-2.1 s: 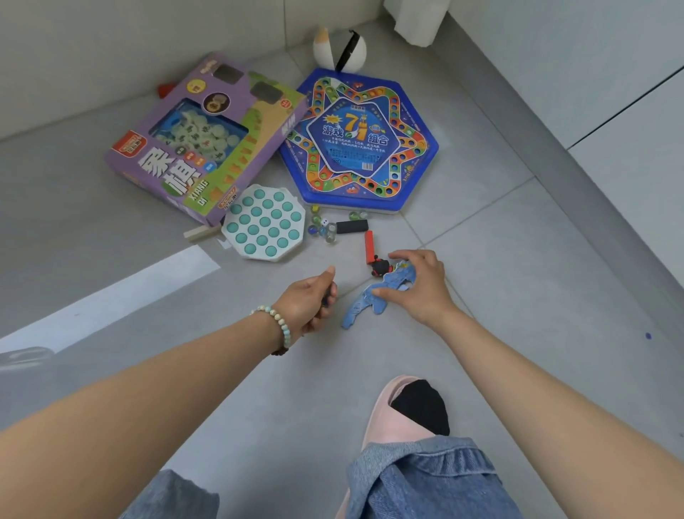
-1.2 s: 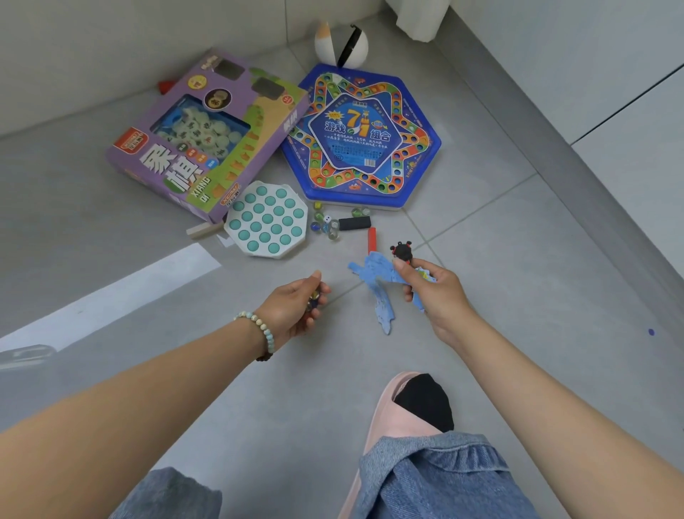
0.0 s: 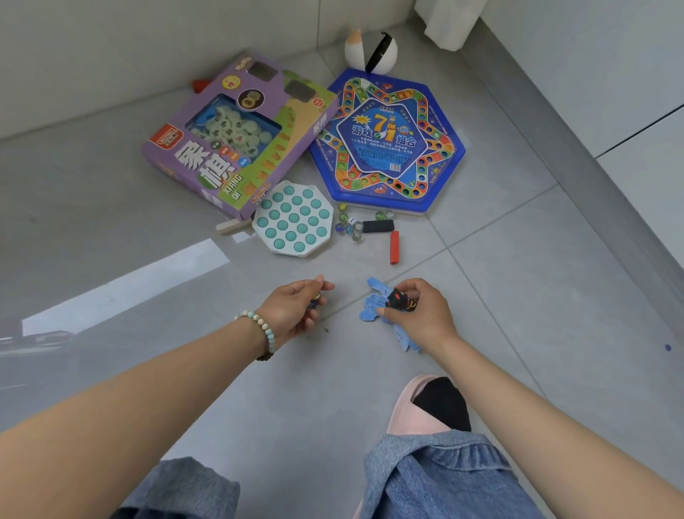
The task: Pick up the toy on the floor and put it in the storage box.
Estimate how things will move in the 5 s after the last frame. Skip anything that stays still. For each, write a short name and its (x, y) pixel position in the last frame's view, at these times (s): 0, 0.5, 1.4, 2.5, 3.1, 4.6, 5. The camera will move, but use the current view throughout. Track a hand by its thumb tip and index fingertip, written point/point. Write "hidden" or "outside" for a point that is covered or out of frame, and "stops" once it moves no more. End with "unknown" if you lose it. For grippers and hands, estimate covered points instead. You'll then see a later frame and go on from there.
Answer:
blue puzzle pieces with small black figure: (387, 306) (408, 273) (401, 257) hidden hidden hidden hidden
small dark toy pieces: (314, 303) (308, 301) (299, 290) hidden hidden hidden hidden
red block: (394, 247) (394, 247) (379, 234) hidden hidden hidden hidden
black block: (377, 226) (377, 226) (377, 226) (377, 226) (377, 226) (311, 263) (290, 263)
left hand: (322, 275)/(335, 288) (315, 274)/(328, 286) (307, 260)/(316, 278) unknown
right hand: (376, 308)/(392, 294) (399, 252)/(394, 256) (374, 230)/(387, 236) unknown

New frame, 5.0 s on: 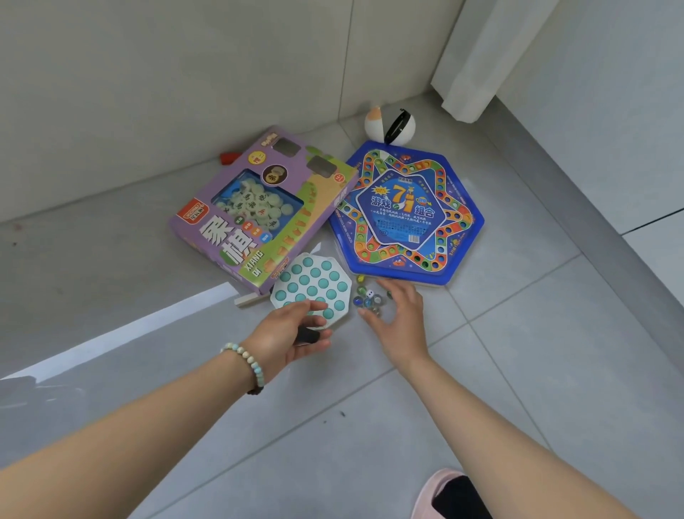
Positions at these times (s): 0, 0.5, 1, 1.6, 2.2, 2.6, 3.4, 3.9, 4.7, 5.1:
black block: (307, 335) (319, 345) (358, 355) (350, 359) (331, 346) (322, 345) (268, 340) (230, 335) (22, 379) (56, 453)
handful of marbles and a die: (370, 300) (378, 299) (362, 324) (327, 369) (322, 351) (318, 350) (329, 336) (244, 330) (42, 366) (79, 431)
yellow marble: (361, 278) (361, 278) (361, 278) (361, 278) (365, 316) (360, 317) (343, 322) (236, 333) (159, 430) (159, 430)
blue marble: (358, 301) (358, 301) (358, 301) (358, 301) (358, 301) (351, 312) (310, 328) (210, 353) (26, 399) (26, 399)
pale wooden block: (250, 300) (250, 300) (250, 300) (250, 300) (250, 300) (250, 300) (250, 300) (250, 300) (179, 308) outside
left hand: (311, 302)/(329, 307) (329, 315)/(347, 324) (365, 323)/(386, 326) (355, 325)/(369, 337) (337, 309)/(344, 324) (331, 311)/(336, 326) (330, 312)/(346, 310) (257, 299)/(265, 308) (33, 330)/(43, 342) (83, 385)/(85, 411)
right hand: (360, 307)/(376, 276) (368, 301)/(368, 288) (342, 327)/(341, 315) (390, 303)/(397, 284) (361, 317)/(373, 282) (343, 317)/(347, 291) (309, 336)/(307, 320) (281, 298)/(278, 285) (165, 294)/(161, 299) (219, 512)/outside

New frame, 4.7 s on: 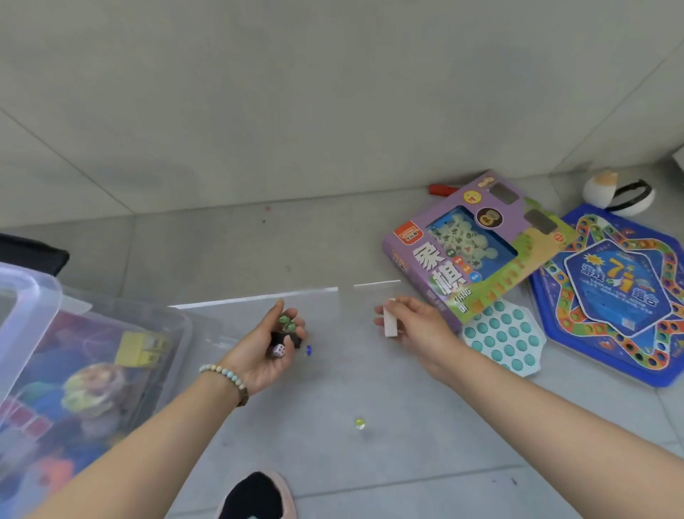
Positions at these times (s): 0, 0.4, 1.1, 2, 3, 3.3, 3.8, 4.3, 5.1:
black block: (286, 340) (305, 408) outside (318, 517) outside hidden hidden hidden hidden
handful of marbles and a die: (284, 331) (303, 398) (257, 497) (322, 498) outside hidden hidden hidden hidden
yellow marble: (360, 424) (360, 424) outside hidden hidden hidden hidden hidden hidden
pale wooden block: (390, 319) outside outside outside outside outside hidden hidden hidden
white and teal pop-it toy: (502, 338) (502, 338) (502, 338) (502, 338) (502, 338) (502, 338) (502, 338) (502, 338) (515, 387)
left hand: (286, 300)/(294, 313) (315, 360)/(317, 383) (265, 448)/(271, 482) (333, 455)/(335, 489) outside unknown
right hand: (382, 303)/(381, 307) outside outside outside outside unknown

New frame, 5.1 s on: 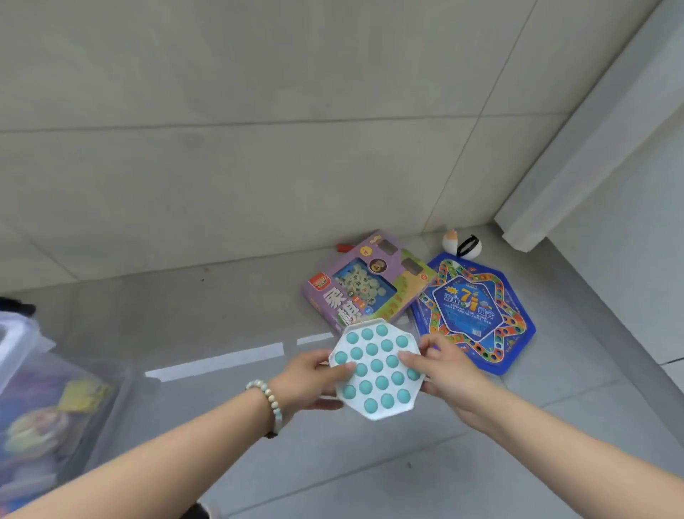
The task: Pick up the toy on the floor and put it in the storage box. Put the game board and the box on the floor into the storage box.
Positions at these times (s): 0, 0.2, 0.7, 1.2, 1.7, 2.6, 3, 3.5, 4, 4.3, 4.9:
white and teal pop-it toy: (376, 368) (189, 349) outside hidden hidden hidden outside outside outside outside hidden
purple xiangqi game box: (369, 281) (369, 281) (369, 281) (369, 281) (369, 281) (293, 245) outside outside (246, 283) stops
clear plastic storage box: (51, 412) (51, 412) (51, 412) (51, 412) (51, 412) (51, 412) (51, 412) (51, 412) (18, 467) (25, 452) (250, 296)
left hand: (355, 365)/(352, 363) (148, 356)/(162, 349) outside (108, 297)/(113, 278) (340, 305)/(310, 315) (209, 247)/(226, 262) outside outside outside outside (153, 385)/(163, 371)
right hand: (399, 354)/(417, 349) (226, 323)/(257, 312) outside (280, 287)/(285, 287) (392, 311)/(397, 323) (288, 287)/(291, 285) outside/(33, 249) outside outside outside (242, 346)/(263, 350)

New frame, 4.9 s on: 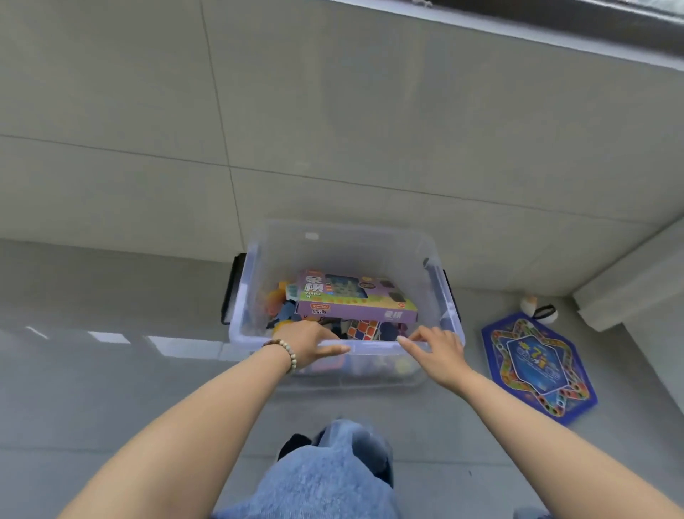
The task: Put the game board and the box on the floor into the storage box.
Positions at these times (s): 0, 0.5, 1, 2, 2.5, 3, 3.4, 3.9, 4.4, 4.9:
red block: (437, 288) (437, 288) (437, 288) (492, 280) (526, 276) (522, 288) (516, 279) (500, 287) (481, 296) (459, 307)
white hinged toy ball: (539, 310) (539, 310) (539, 310) (539, 310) (539, 310) (535, 311) (535, 288) (409, 286) (385, 275) (372, 272)
left hand: (353, 345)/(340, 340) (449, 306)/(433, 311) (561, 337)/(530, 317) (509, 262)/(493, 257) (534, 259)/(510, 256) (525, 274)/(532, 285) (518, 264)/(525, 274) (433, 259)/(426, 271) (441, 252)/(426, 253) (586, 343)/(555, 332)
right hand: (399, 338)/(407, 345) (516, 307)/(503, 319) (592, 345)/(584, 356) (444, 288)/(445, 286) (528, 276)/(524, 276) (524, 307)/(519, 307) (552, 289)/(538, 288) (448, 270)/(438, 279) (495, 279)/(488, 285) (601, 351)/(606, 365)

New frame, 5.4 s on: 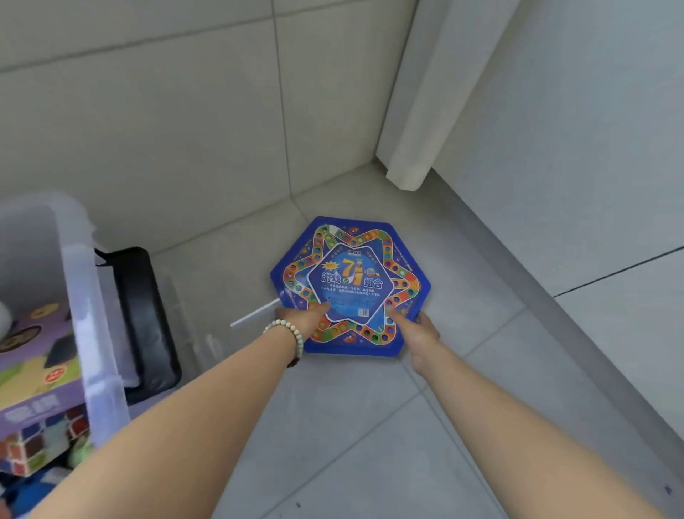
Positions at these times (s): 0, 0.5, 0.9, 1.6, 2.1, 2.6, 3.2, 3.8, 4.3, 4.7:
purple xiangqi game box: (37, 353) (37, 353) (37, 353) (37, 353) (37, 353) (37, 353) (37, 353) (105, 336) (71, 310) (28, 260)
blue hexagonal game board: (351, 285) (340, 251) (340, 251) (356, 203) hidden hidden outside outside outside outside
left hand: (325, 301)/(286, 311) (336, 296)/(314, 311) (301, 257)/(250, 265) (273, 192)/(265, 212) unknown
right hand: (384, 303)/(396, 311) (385, 288)/(393, 299) (383, 259)/(422, 259) (423, 187)/(447, 197) unknown

